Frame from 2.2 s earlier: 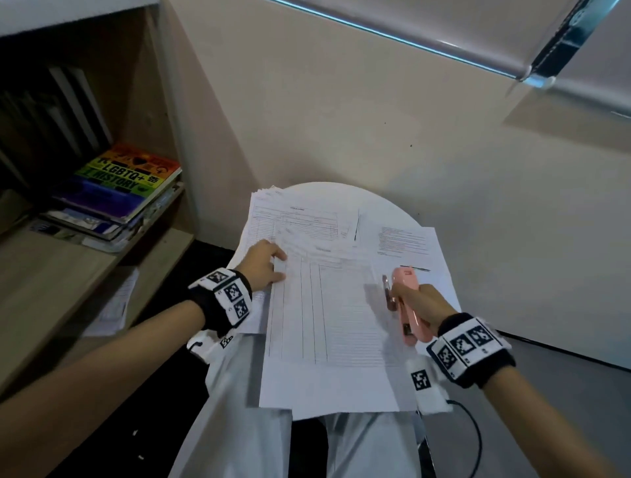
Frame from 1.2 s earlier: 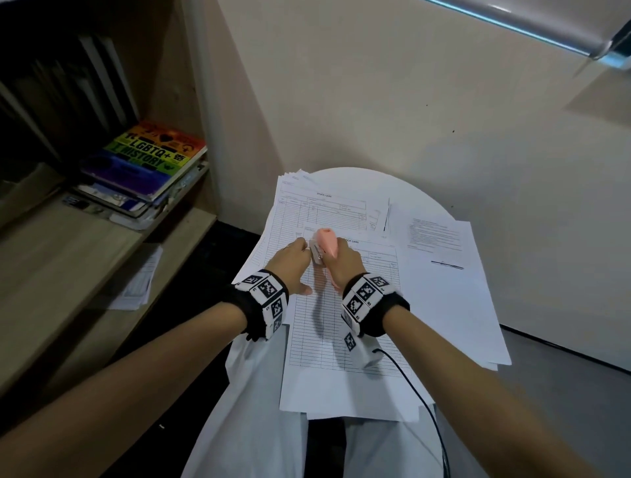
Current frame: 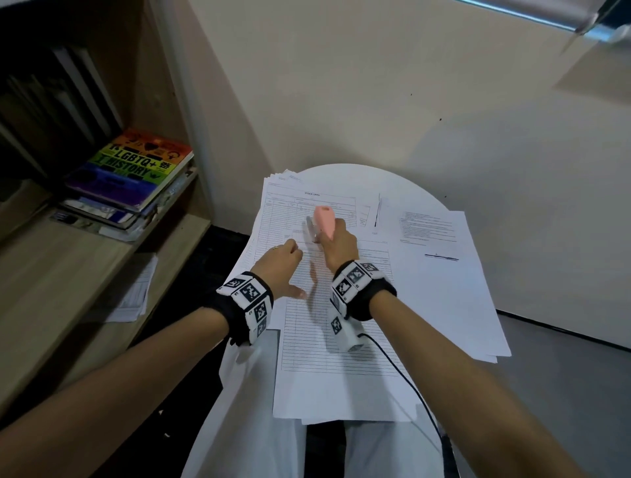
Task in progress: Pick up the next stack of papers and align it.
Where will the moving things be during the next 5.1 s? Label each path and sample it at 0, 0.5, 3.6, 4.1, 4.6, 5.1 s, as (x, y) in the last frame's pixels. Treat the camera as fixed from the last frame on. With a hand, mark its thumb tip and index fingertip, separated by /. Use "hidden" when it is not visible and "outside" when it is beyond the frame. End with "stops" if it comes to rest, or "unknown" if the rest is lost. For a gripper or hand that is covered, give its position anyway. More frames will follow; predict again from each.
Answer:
pink stapler: (324, 224) (377, 246) outside (476, 333) (404, 294) (435, 293)
stack of stock card forms: (343, 325) (343, 325) (343, 325) (343, 325) (344, 316) (359, 307)
left hand: (308, 292)/(297, 261) (357, 297)/(352, 248) (478, 436)/(483, 447) (374, 281)/(346, 261) (327, 314)/(290, 278) (302, 260)/(301, 257)
right hand: (320, 232)/(330, 228) (370, 250)/(381, 251) outside (445, 343)/(455, 335) (379, 314)/(398, 315) (416, 314)/(423, 307)

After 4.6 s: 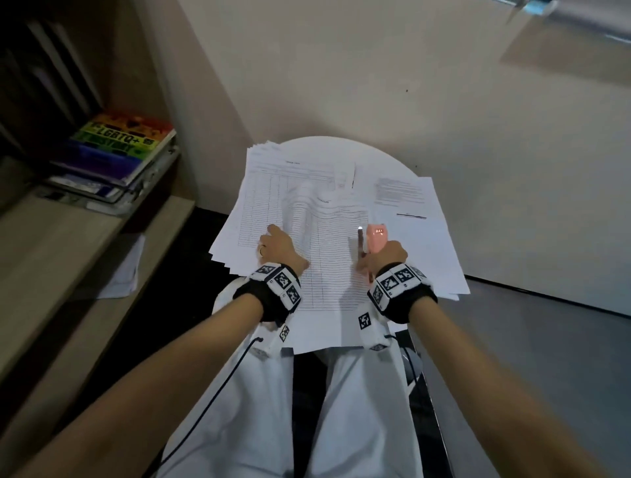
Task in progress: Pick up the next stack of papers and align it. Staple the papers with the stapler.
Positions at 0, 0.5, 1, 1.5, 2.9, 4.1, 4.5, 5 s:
pink stapler: (377, 242) (403, 240) (396, 232) (444, 182) (461, 155) outside (490, 68) (458, 224)
stack of stock card forms: (325, 266) (339, 257) (344, 264) (353, 167) (362, 139) (365, 139) (346, 117) (412, 213)
left hand: (310, 264)/(276, 235) (285, 216)/(284, 215) (311, 236)/(296, 217) (311, 143)/(298, 134) (307, 117)/(304, 110) (302, 110)/(300, 108) (284, 99)/(293, 84) (337, 212)/(329, 189)
right hand: (356, 262)/(372, 260) (388, 259)/(394, 254) (386, 256)/(395, 248) (399, 183)/(419, 177) (411, 148)/(435, 146) outside (498, 7)/(478, 28) (444, 224)/(445, 223)

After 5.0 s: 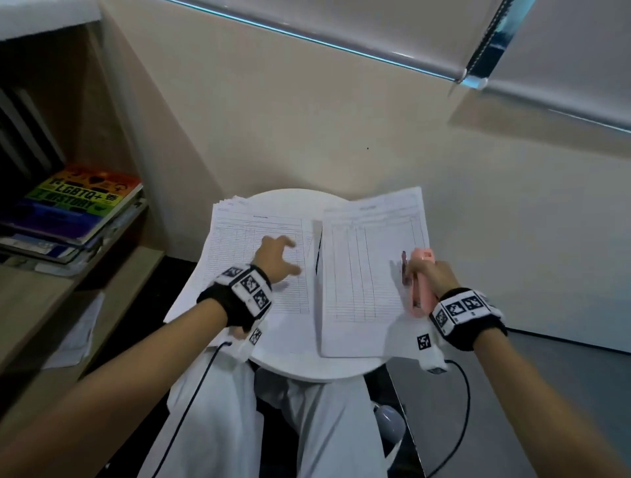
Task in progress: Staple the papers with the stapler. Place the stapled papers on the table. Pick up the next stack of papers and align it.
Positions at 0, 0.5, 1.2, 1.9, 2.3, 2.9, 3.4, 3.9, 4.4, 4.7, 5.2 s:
pink stapler: (422, 280) (404, 272) (301, 279) (309, 264) (340, 272) (290, 284) (259, 259) (252, 250) (284, 248) (315, 262) (312, 255)
stack of stock card forms: (266, 271) (266, 271) (258, 274) (259, 260) (269, 289) (290, 338) stops
left hand: (302, 271)/(295, 246) (245, 279)/(202, 258) (242, 269)/(209, 246) (215, 247)/(214, 247) (229, 259)/(229, 239) (247, 282)/(223, 255) (255, 293)/(242, 257) (253, 298)/(245, 264) (253, 298)/(242, 259) (284, 297)/(285, 264) (300, 307)/(298, 263)
right hand: (409, 280)/(410, 280) (388, 276)/(406, 279) (285, 280)/(293, 273) (295, 254)/(304, 248) (325, 255)/(326, 263) (279, 293)/(286, 286) (250, 258)/(263, 242) (251, 260)/(258, 233) (274, 248)/(287, 232) (308, 262)/(319, 246) (308, 256)/(318, 242)

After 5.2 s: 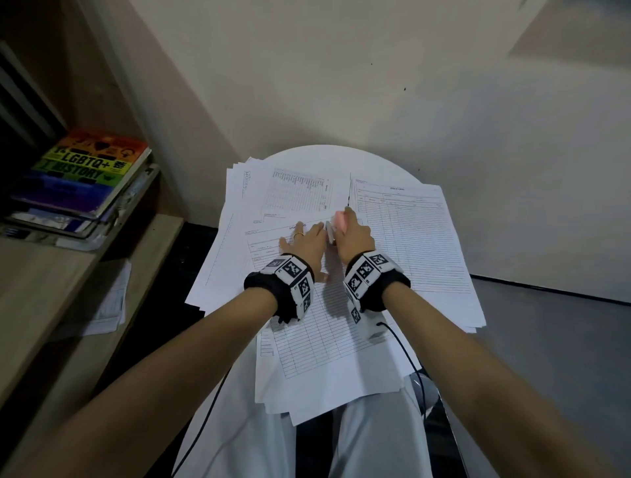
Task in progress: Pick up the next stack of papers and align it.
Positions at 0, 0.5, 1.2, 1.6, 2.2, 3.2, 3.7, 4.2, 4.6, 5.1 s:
pink stapler: (340, 224) (338, 218) (340, 200) (377, 218) (552, 377) outside (498, 327) (356, 246) (364, 236) (370, 243)
left hand: (329, 281)/(324, 233) (330, 282)/(325, 231) (326, 280)/(323, 232) (360, 220)/(357, 220) (466, 298)/(474, 310) (455, 392)/(463, 403) (414, 286)/(394, 258) (289, 294)/(250, 263) (277, 261)/(275, 253) (285, 263)/(284, 257)
right hand: (336, 225)/(347, 208) (334, 220)/(345, 204) (336, 204)/(347, 182) (366, 223)/(380, 191) (543, 372)/(573, 340) outside (457, 347)/(477, 345) (345, 276)/(356, 266) (350, 263)/(360, 257) (350, 267)/(364, 260)

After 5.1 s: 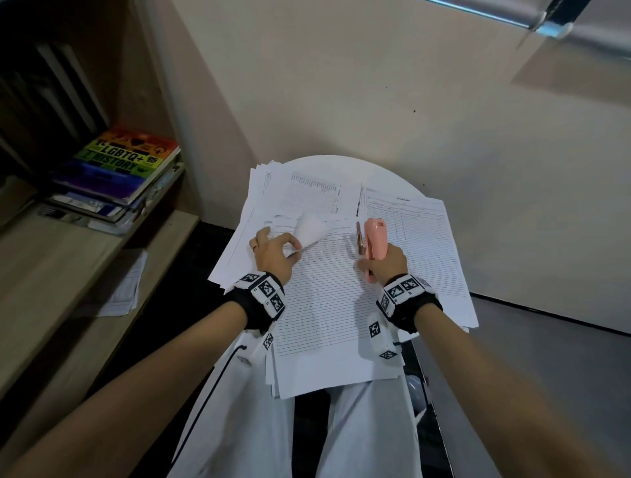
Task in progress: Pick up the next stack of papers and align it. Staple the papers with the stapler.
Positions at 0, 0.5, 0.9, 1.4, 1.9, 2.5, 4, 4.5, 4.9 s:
pink stapler: (376, 242) (363, 245) (365, 246) (365, 247) (368, 247) (437, 185) (570, 67) (481, 104) (437, 127)
stack of stock card forms: (330, 301) (331, 299) (330, 299) (326, 296) (328, 287) (364, 155) (358, 175) (324, 133) (333, 131)
left hand: (299, 253)/(298, 248) (292, 249)/(270, 234) (296, 258)/(289, 237) (288, 243)/(277, 242) (306, 234)/(298, 229) (344, 151)/(315, 109) (322, 113)/(322, 102) (278, 69)/(280, 62) (296, 66)/(297, 55)
right hand: (356, 263)/(370, 258) (343, 271)/(358, 262) (342, 270)/(359, 262) (341, 270)/(358, 264) (343, 268)/(365, 260) (384, 198)/(403, 183) (522, 29)/(516, 45) (441, 97)/(426, 84) (406, 126)/(411, 105)

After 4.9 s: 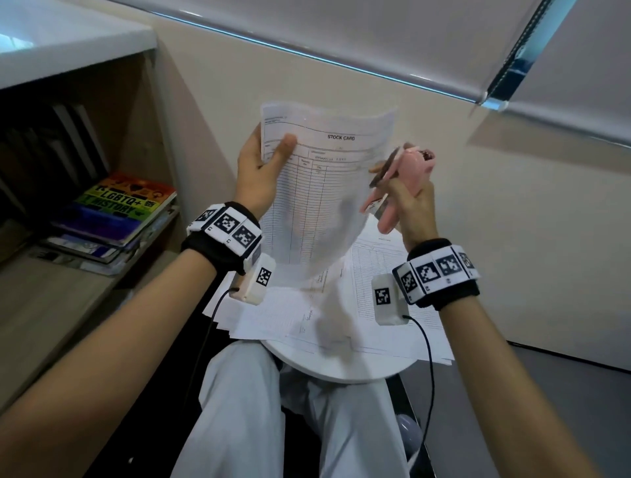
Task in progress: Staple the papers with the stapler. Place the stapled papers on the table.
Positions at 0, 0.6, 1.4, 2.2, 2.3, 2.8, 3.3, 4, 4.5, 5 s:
pink stapler: (404, 183) (398, 190) (313, 81) (300, 75) (310, 70) (430, 227) (452, 287) (388, 285) (365, 302) (354, 279)
stack of stock card forms: (320, 187) (323, 201) (329, 202) (326, 195) (328, 194) (350, 208) (402, 303) (399, 286) stops
stack of printed table sheets: (296, 306) (296, 306) (296, 306) (296, 306) (296, 306) (296, 306) (296, 306) (315, 262) (310, 270) (308, 264)
left hand: (289, 136)/(290, 127) (313, 155)/(288, 132) (292, 151)/(290, 141) (293, 155)/(290, 146) (290, 157)/(289, 144) (316, 141)/(307, 124) (293, 286)/(271, 265) (270, 283)/(242, 259) (249, 270)/(242, 273) (238, 285)/(243, 282)
right hand: (379, 183)/(383, 165) (369, 183)/(375, 171) (286, 70)/(286, 87) (271, 80)/(274, 101) (282, 66)/(283, 87) (418, 236)/(398, 224) (442, 292)/(443, 290) (376, 293)/(377, 290) (350, 291)/(351, 296) (335, 270)/(338, 274)

